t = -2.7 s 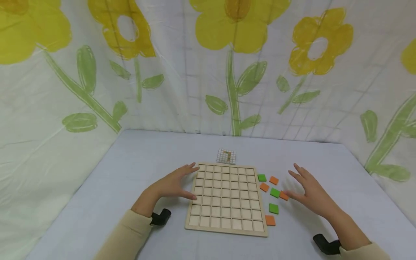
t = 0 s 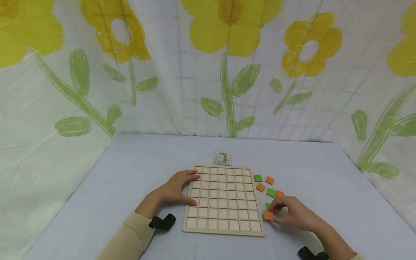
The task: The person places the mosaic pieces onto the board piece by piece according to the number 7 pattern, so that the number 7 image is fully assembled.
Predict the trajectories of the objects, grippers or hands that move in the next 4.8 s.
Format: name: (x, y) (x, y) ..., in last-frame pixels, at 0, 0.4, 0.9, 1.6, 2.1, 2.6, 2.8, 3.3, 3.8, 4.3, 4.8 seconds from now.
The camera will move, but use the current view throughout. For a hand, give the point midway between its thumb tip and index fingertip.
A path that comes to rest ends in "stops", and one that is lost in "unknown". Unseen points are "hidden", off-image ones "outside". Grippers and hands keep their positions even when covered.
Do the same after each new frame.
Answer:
orange square mosaic tile: (268, 215) (260, 204) (237, 187) (215, 175) stops
right hand: (268, 217) (260, 206) (235, 189) (214, 175) (211, 177) (212, 178) (211, 178) (211, 177) (211, 177) (210, 176) (218, 168)

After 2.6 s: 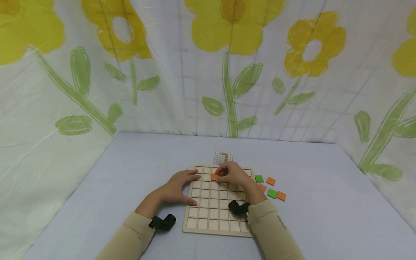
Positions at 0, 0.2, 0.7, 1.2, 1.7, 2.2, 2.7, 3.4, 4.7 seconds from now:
right hand: (212, 178) (212, 178) (212, 178) (212, 177) (211, 176) (219, 168) (240, 178) (264, 196) (272, 212)

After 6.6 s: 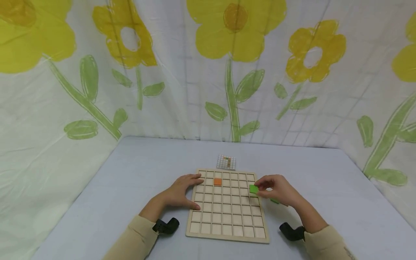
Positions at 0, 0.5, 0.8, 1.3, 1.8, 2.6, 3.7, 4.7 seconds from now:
green square mosaic tile: (254, 189) (243, 183) (235, 177) (229, 173) (226, 178) (226, 182) stops
right hand: (253, 191) (241, 184) (235, 179) (228, 175) (225, 180) (224, 182) stops

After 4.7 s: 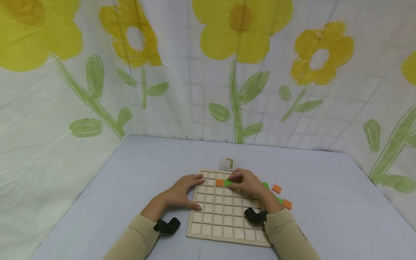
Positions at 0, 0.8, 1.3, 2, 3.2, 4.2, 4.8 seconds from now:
orange square mosaic tile: (287, 204) (287, 204) (287, 204) (287, 204) (287, 205) (290, 201) (279, 191)
right hand: (225, 185) (232, 185) (249, 191) (273, 195) (286, 207) (287, 202) (276, 192)

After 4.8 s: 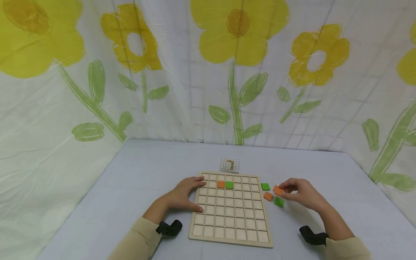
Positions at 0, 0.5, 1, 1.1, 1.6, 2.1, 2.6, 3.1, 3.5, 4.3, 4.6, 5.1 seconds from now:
orange square mosaic tile: (280, 191) (265, 187) (247, 183) (245, 183) (238, 182) (238, 185) stops
right hand: (277, 193) (263, 189) (245, 184) (243, 184) (236, 183) (235, 185) (235, 186) (235, 186) (235, 186) (236, 185) (244, 182) (253, 184)

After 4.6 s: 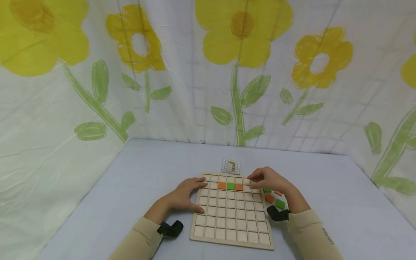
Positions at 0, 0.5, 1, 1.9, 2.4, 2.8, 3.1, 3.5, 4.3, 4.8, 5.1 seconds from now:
green square mosaic tile: (280, 204) (280, 204) (280, 204) (280, 204) (280, 204) (281, 204) (279, 199) (268, 196) (245, 192) (239, 194) (240, 194)
right hand: (246, 183) (255, 186) (272, 190) (278, 204) (279, 207) (279, 206) (277, 202) (266, 198) (243, 192) (238, 195) (238, 195)

